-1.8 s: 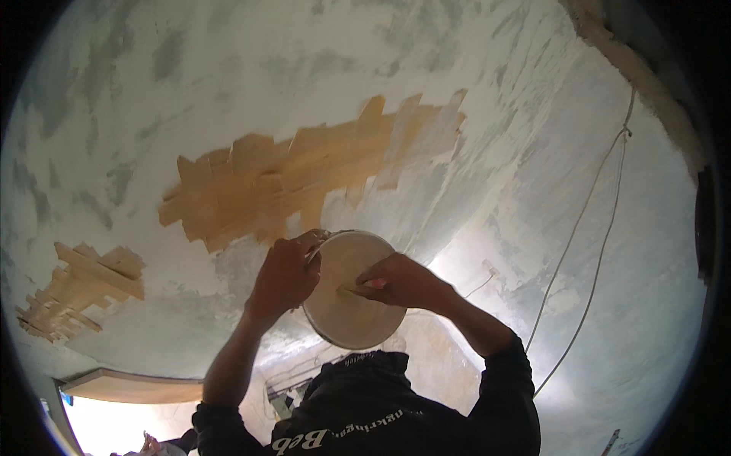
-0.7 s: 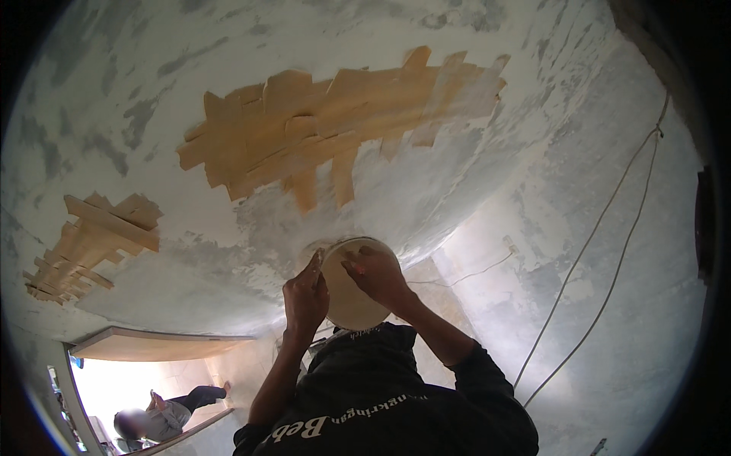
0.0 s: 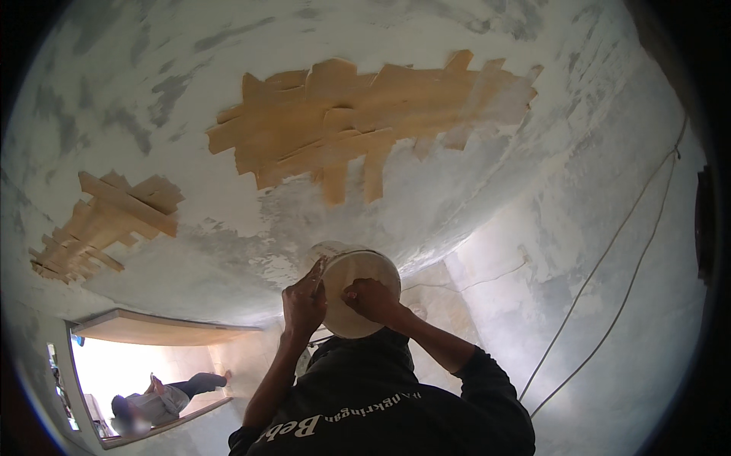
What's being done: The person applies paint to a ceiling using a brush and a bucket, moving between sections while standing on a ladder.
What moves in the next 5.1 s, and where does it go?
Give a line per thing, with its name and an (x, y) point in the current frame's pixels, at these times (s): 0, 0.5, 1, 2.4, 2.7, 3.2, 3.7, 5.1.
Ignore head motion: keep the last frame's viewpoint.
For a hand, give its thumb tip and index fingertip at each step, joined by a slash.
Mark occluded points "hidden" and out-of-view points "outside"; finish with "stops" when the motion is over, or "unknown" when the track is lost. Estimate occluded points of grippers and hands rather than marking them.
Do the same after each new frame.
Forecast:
white plastic paint bucket: (358, 293) (360, 294) (383, 283) (434, 136) (438, 134) (446, 133) (432, 151) (417, 138)
paintbrush with red-tipped handle: (348, 296) (338, 288) (363, 266) (562, 4) hidden outside (527, 58) hidden
left hand: (319, 283)/(322, 261) (324, 282)/(326, 264) (343, 261)/(349, 241) (390, 75)/(405, 61) (396, 74)/(408, 60) (410, 75)/(423, 61) (396, 95)/(405, 83) (364, 78)/(377, 63)
right hand: (343, 295)/(350, 293) (338, 296)/(337, 284) (360, 276)/(353, 268) (568, 14)/outside unknown

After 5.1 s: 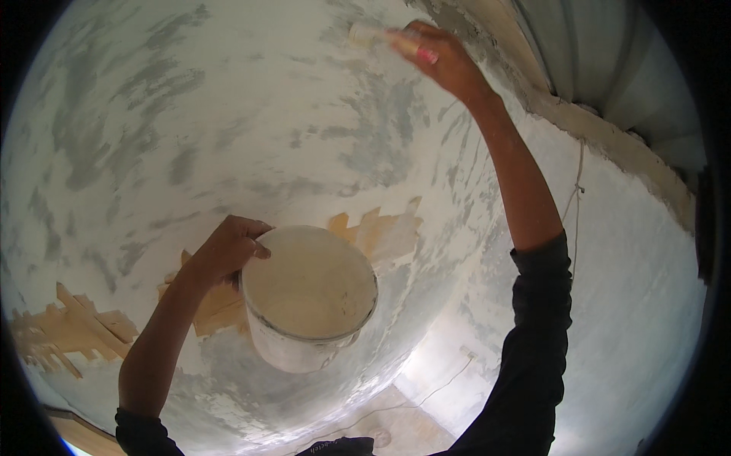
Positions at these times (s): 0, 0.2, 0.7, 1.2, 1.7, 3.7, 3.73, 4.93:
white plastic paint bucket: (308, 295) (306, 288) (296, 300) (293, 304) (288, 310) (277, 326) (279, 328) (289, 348)
paintbrush with red-tipped handle: (392, 41) (392, 24) (361, 205) (401, 27) (338, 225) (324, 228) (324, 238) (389, 196)
left hand: (264, 255)/(274, 240) (260, 250)/(271, 233) (247, 264)/(258, 245) (245, 267)/(256, 248) (238, 276)/(250, 255) (232, 299)/(239, 272) (233, 301)/(241, 274) (241, 329)/(252, 306)
right hand: (397, 52)/(391, 34) (394, 43)/(393, 28) (376, 215)/(366, 200) (396, 43)/(396, 27) (352, 232)/(338, 217) (337, 236)/(325, 225) (338, 249)/(324, 238) (401, 205)/(394, 197)

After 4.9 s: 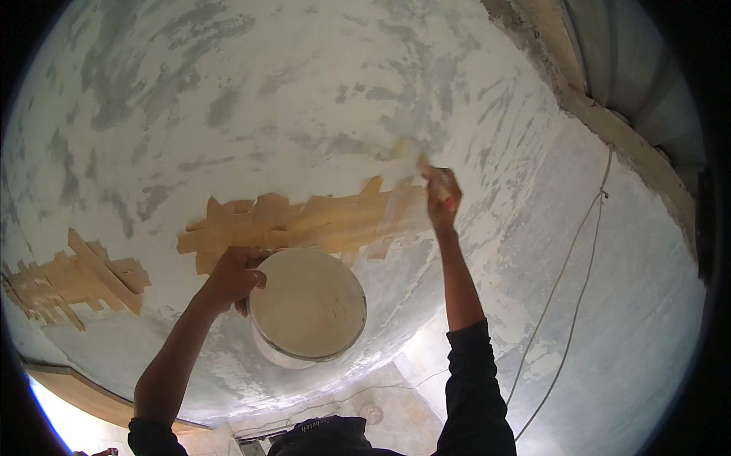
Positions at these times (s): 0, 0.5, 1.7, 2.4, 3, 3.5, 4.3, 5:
white plastic paint bucket: (306, 307) (310, 305) (319, 304) (326, 299) (304, 304) (296, 312) (277, 369) (271, 373)
paintbrush with red-tipped handle: (423, 166) (366, 183) (437, 170) (330, 191) (424, 150) (350, 164) (273, 350) (257, 373)
left hand: (260, 283)/(274, 261) (263, 285)/(276, 262) (272, 284)/(285, 259) (285, 279)/(299, 255) (258, 290)/(269, 264) (250, 303)/(261, 275) (239, 367)/(238, 343) (233, 371)/(230, 349)
right hand: (433, 176)/(427, 168) (366, 192)/(361, 179) (443, 174)/(438, 168) (331, 203)/(327, 189) (423, 153)/(424, 148) (355, 176)/(353, 163) (268, 358)/(278, 358) (253, 373)/(256, 371)

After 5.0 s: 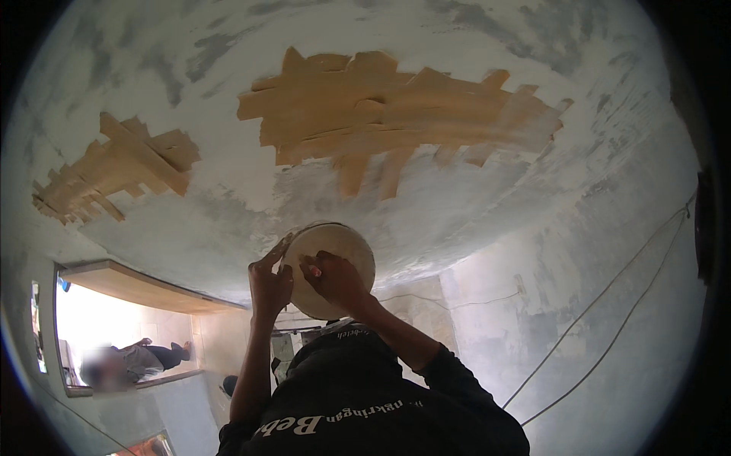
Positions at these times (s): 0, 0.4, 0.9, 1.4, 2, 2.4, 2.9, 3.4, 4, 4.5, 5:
white plastic paint bucket: (328, 270) (346, 283) (332, 269) (335, 261) (326, 261) (323, 264) (319, 264) (316, 266) (313, 270) stops
paintbrush with red-tipped handle: (311, 267) (320, 270) (382, 265) (411, 200) (394, 235) (425, 201) (438, 215) (383, 228) (384, 206) (412, 208) (382, 231)
left hand: (284, 263)/(287, 236) (302, 275)/(309, 247) (286, 271)/(290, 242) (292, 270)/(292, 238) (287, 274)/(285, 243) (283, 275)/(283, 244) (281, 277)/(280, 243) (278, 277)/(277, 246) (276, 282)/(275, 251) stops
right hand: (306, 266)/(310, 264) (318, 273)/(315, 264) (379, 258)/(365, 254) (423, 211)/(414, 201) (406, 240)/(399, 236) (439, 204)/(430, 197) (456, 227)/(446, 213) (396, 232)/(389, 227) (392, 212)/(390, 205) (424, 215)/(419, 205) (396, 237)/(389, 234)

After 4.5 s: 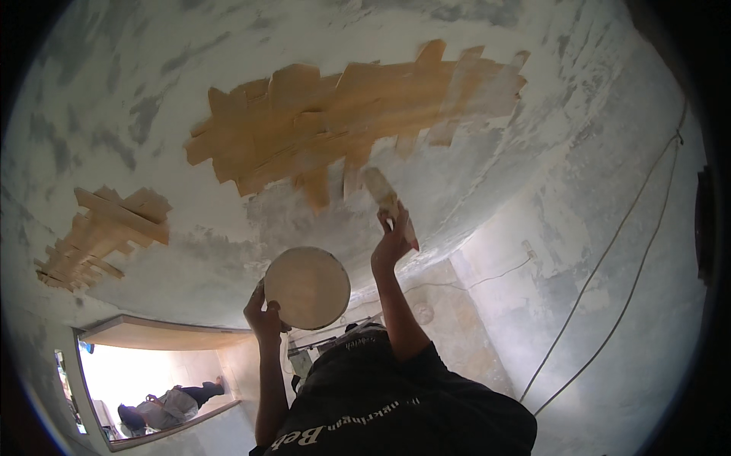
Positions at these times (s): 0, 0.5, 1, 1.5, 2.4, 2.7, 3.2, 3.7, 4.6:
white plastic paint bucket: (306, 288) (306, 291) (307, 293) (306, 296) (295, 300) (297, 302) (292, 304) (286, 311) (285, 313)
paintbrush with red-tipped handle: (389, 204) (370, 232) (360, 205) (356, 217) (347, 233) (330, 211) (326, 235) (310, 218) (308, 222)
left hand: (273, 307)/(267, 279) (270, 305)/(264, 278) (273, 311)/(266, 282) (273, 313)/(266, 285) (264, 321)/(256, 295) (263, 320)/(255, 293) (262, 326)/(253, 303) (259, 333)/(246, 309) (258, 336)/(246, 314)
right hand: (402, 208)/(397, 199) (385, 235)/(378, 233) (363, 208)/(363, 200) (365, 217)/(359, 214) (357, 233)/(352, 228) (337, 217)/(334, 205) (333, 235)/(331, 231) (315, 223)/(311, 210) (310, 226)/(311, 213)

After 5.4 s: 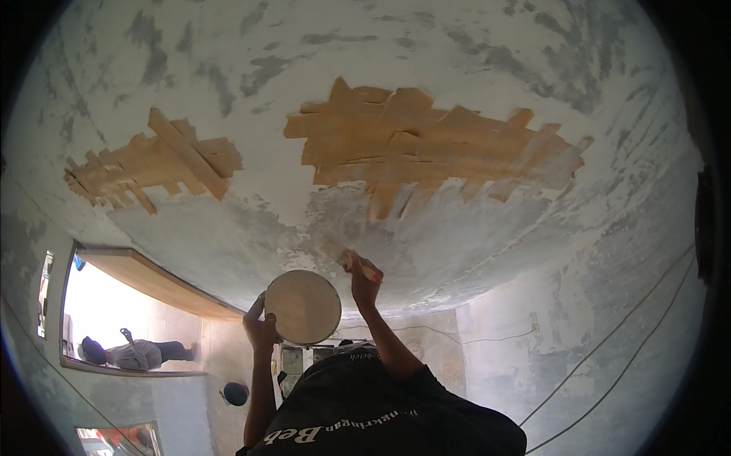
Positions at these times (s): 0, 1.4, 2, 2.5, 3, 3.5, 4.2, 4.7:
white plastic paint bucket: (303, 307) (340, 316) (356, 317) (338, 303) (396, 266) (418, 259) (432, 250) (420, 245)
paintbrush with red-tipped handle: (348, 259) hidden (325, 305) (351, 284) (548, 108) (572, 23) hidden (561, 5)
left hand: (269, 318)/(266, 294) (305, 319)/(306, 295) (329, 304)/(322, 291) (302, 307)/(302, 283) (346, 257)/(362, 223) (373, 237)/(389, 207) (390, 225)/(403, 201) (379, 223)/(392, 199)
right hand: (353, 257)/(349, 254) (319, 308)/(326, 313) (321, 310)/(323, 309) (340, 282)/(336, 283) (549, 114)/(544, 89) (569, 36)/(561, 20) unknown

